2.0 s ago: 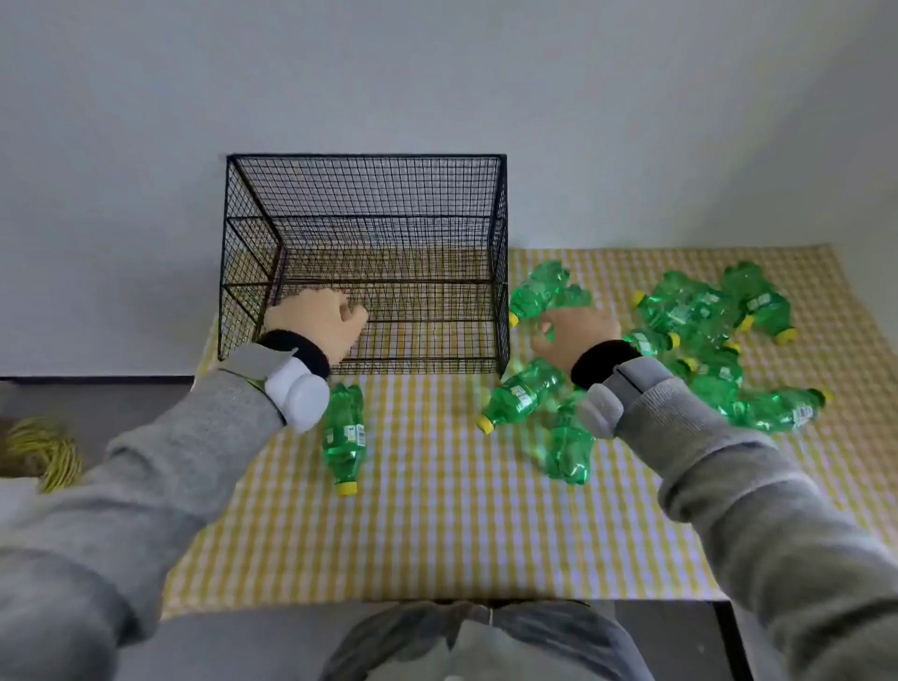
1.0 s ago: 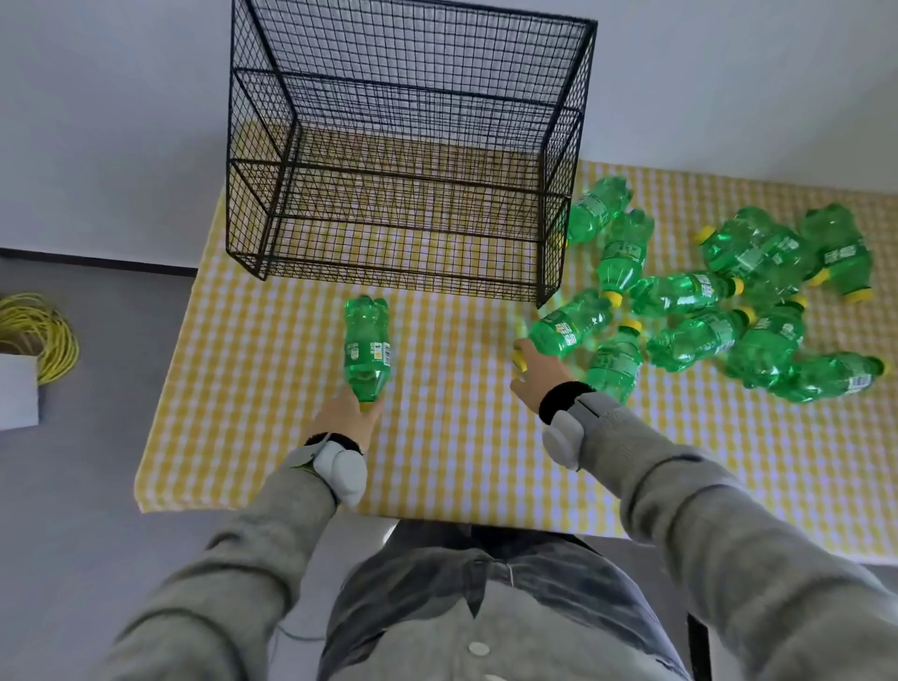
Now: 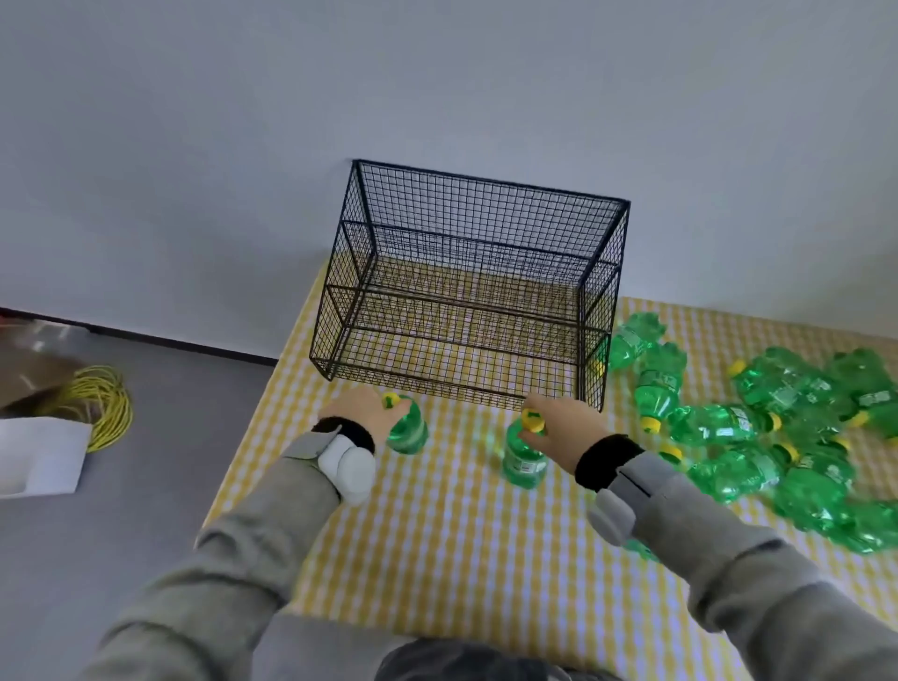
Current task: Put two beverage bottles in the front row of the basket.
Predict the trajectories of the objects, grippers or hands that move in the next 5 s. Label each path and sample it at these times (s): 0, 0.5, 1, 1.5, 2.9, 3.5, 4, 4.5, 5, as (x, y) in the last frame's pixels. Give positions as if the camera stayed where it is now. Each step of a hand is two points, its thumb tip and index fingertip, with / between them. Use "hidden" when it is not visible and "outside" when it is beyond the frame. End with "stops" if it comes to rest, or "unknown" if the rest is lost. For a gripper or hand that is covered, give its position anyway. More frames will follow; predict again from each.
green soda bottle with yellow cap: (406, 424) (365, 295) (358, 259) (363, 280) (363, 291) stops
green soda bottle with yellow cap: (526, 451) (461, 261) (398, 211) (374, 248) stops
green soda bottle with yellow cap: (657, 484) (657, 484) (657, 484) (657, 484) (657, 484) (680, 514) (662, 515) (660, 515) (601, 407)
green soda bottle with yellow cap: (741, 470) (741, 470) (741, 470) (741, 470) (741, 470) (741, 473) (738, 472) (750, 468) (726, 383)
left hand: (411, 396)/(378, 428) (373, 258)/(333, 273) (361, 234)/(339, 254) (368, 251)/(338, 261) (659, 515)/(618, 524) (709, 486)/(672, 445) (693, 487)/(667, 449) (675, 478)/(654, 459) (608, 381)/(597, 362)
right hand: (516, 425)/(524, 407) (452, 221)/(463, 212) (385, 178)/(396, 166) (366, 217)/(361, 205) (754, 462)/(730, 439) (796, 461)/(788, 437) (795, 457)/(776, 444) (771, 450)/(794, 450) (701, 355)/(749, 338)

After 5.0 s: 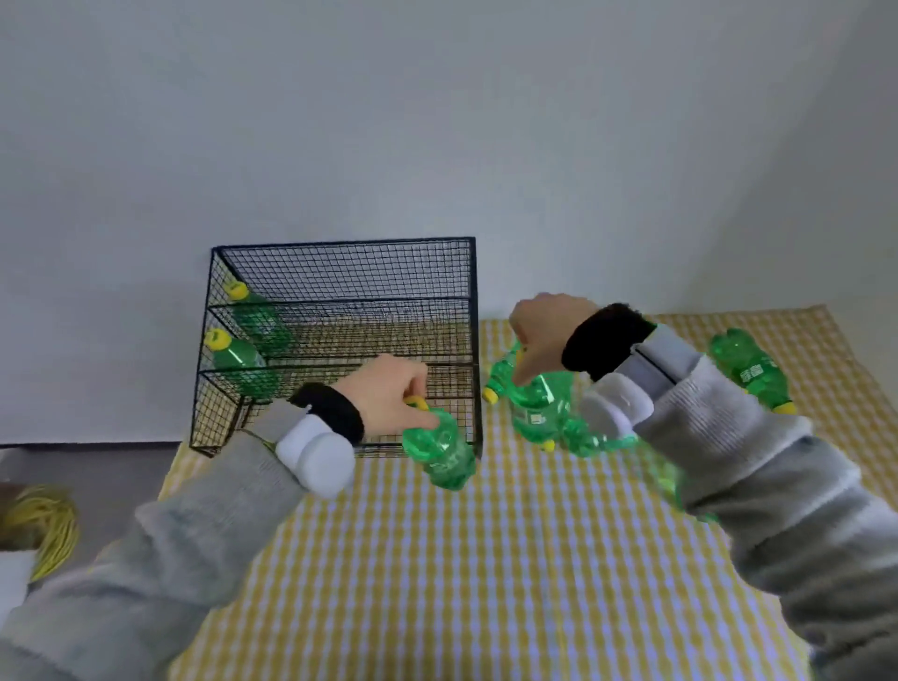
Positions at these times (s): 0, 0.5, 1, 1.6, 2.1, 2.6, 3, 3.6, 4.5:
green soda bottle with yellow cap: (441, 448) (232, 307) (261, 341) (278, 362) stops
green soda bottle with yellow cap: (540, 403) (317, 247) (291, 295) (294, 318) stops
green soda bottle with yellow cap: (549, 402) (549, 402) (549, 402) (549, 402) (549, 402) (549, 402) (549, 402) (547, 398) (535, 414)
green soda bottle with yellow cap: (596, 438) (596, 438) (596, 438) (596, 438) (596, 438) (596, 438) (596, 438) (606, 434) (611, 415)
left hand: (438, 422)/(415, 407) (234, 275)/(204, 261) (251, 323)/(257, 308) (262, 344)/(276, 332) (253, 335)/(268, 312) (410, 348)/(421, 341) (537, 389)/(537, 393) (556, 439)/(539, 451) (548, 386)/(513, 397)
right hand: (514, 381)/(543, 358) (290, 226)/(302, 198) (271, 282)/(278, 265) (279, 296)/(271, 288) (320, 287)/(307, 270) (573, 365)/(560, 356) (660, 425)/(638, 404) (669, 429)/(645, 407) (644, 398)/(648, 380)

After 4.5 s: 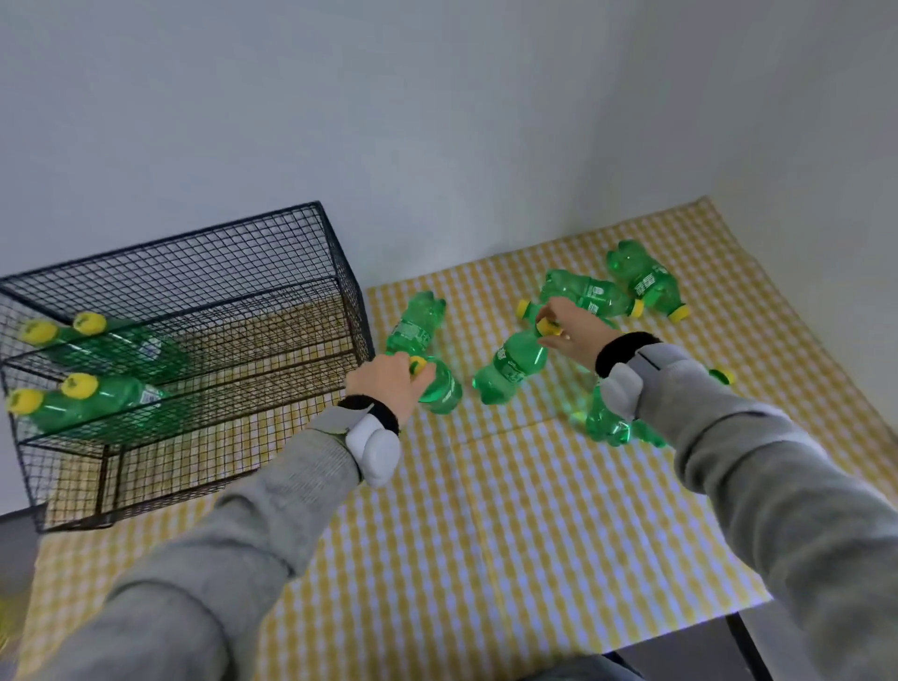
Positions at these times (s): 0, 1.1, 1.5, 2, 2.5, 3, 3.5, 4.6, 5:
green soda bottle with yellow cap: (436, 383) (111, 359) (155, 376) (176, 385) stops
green soda bottle with yellow cap: (514, 364) (173, 256) (179, 301) (177, 335) stops
left hand: (432, 358)/(401, 377) (70, 317)/(36, 356) (136, 347)/(93, 376) (154, 360)/(120, 383) (118, 363)/(93, 376) (165, 377)/(165, 345) (140, 385)/(168, 358) (401, 361)/(389, 357) (403, 362)/(381, 346)
right hand: (538, 342)/(541, 321) (117, 214)/(157, 194) (137, 283)/(135, 264) (144, 318)/(136, 311) (223, 272)/(185, 271) (437, 299)/(413, 302) (416, 356)/(404, 360) (582, 331)/(568, 310) (540, 330)/(535, 294)

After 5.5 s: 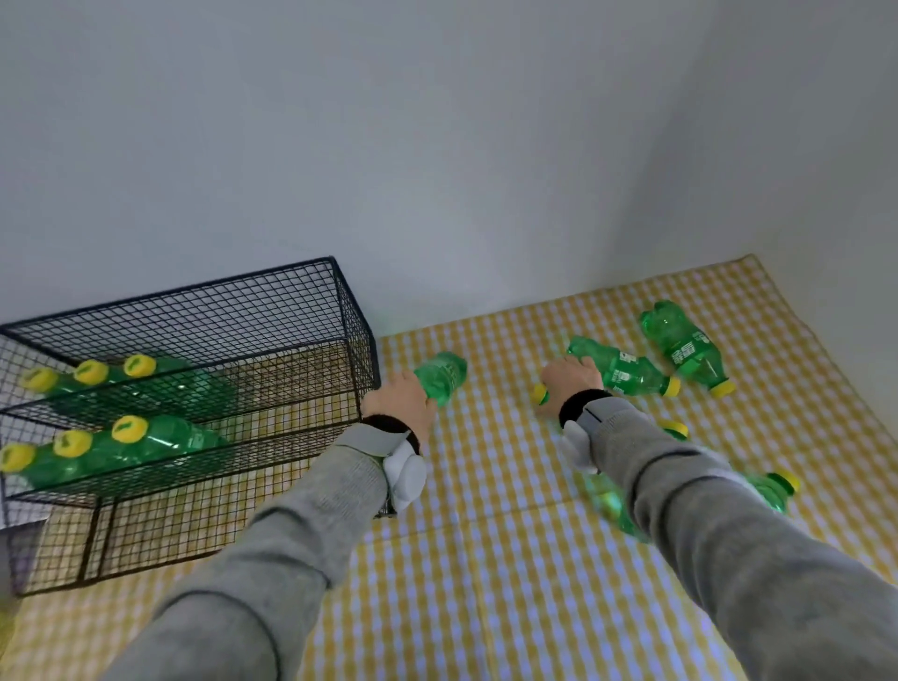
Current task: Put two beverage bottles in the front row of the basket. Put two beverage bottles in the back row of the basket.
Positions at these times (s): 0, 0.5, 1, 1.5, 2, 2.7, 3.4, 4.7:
green soda bottle with yellow cap: (436, 381) (434, 435) (155, 422) (162, 426) (225, 432) (214, 424) stops
green soda bottle with yellow cap: (558, 392) (548, 369) (260, 293) (173, 339) (201, 368) (216, 370) stops
green soda bottle with yellow cap: (638, 491) (638, 491) (638, 491) (638, 491) (638, 491) (638, 491) (638, 491) (787, 418)
left hand: (427, 389)/(401, 380) (433, 387)/(385, 420) (135, 358)/(55, 421) (120, 419)/(109, 393) (178, 429)/(192, 395) (123, 451)/(158, 402) (418, 466)/(434, 465) (649, 387)/(660, 348)
right hand: (537, 403)/(552, 390) (532, 347)/(550, 328) (243, 266)/(261, 237) (149, 332)/(149, 303) (187, 356)/(170, 351) (260, 340)/(213, 327) (638, 435)/(616, 411) (798, 393)/(817, 393)

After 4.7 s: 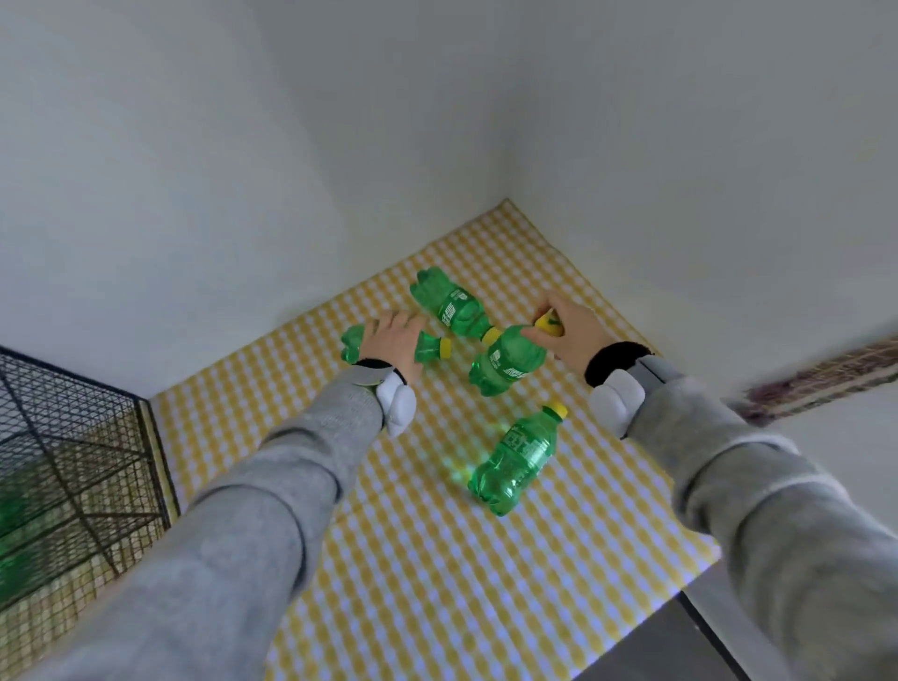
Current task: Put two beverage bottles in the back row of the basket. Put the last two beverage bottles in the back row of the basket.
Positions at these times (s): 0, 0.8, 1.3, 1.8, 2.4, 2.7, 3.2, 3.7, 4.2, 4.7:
green soda bottle with yellow cap: (393, 345) (346, 382) (177, 530) outside outside outside outside stops
green soda bottle with yellow cap: (511, 355) (484, 374) (252, 358) outside outside outside stops
green soda bottle with yellow cap: (453, 305) (453, 305) (453, 305) (453, 305) (453, 305) (453, 305) (453, 305) (453, 305) (453, 305) (473, 300)
left hand: (418, 359)/(423, 317) (368, 394)/(367, 359) (138, 509)/(137, 492) outside outside outside outside (201, 487)/(232, 476) (505, 479)/(485, 435) (533, 482)/(527, 393)
right hand: (520, 327)/(534, 323) (466, 359)/(477, 344) (194, 347)/(209, 324) outside outside outside outside (427, 354)/(406, 365) (493, 336)/(509, 324) (502, 317)/(514, 317)

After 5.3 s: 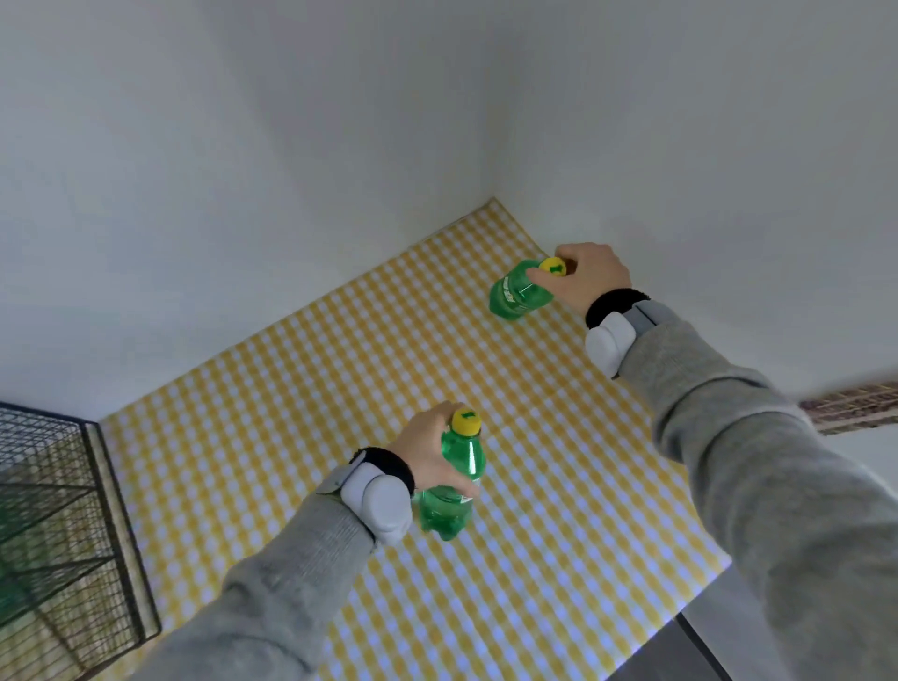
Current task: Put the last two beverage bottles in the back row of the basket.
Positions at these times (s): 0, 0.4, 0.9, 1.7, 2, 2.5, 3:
green soda bottle with yellow cap: (453, 475) (416, 483) (273, 470) outside outside outside outside
green soda bottle with yellow cap: (523, 288) (506, 297) (395, 351) outside outside outside outside
left hand: (481, 489)/(477, 432) (402, 466)/(407, 438) (256, 480)/(256, 450) outside outside outside outside
right hand: (529, 268)/(566, 284) (497, 289)/(527, 297) (365, 331)/(400, 326) outside outside outside outside

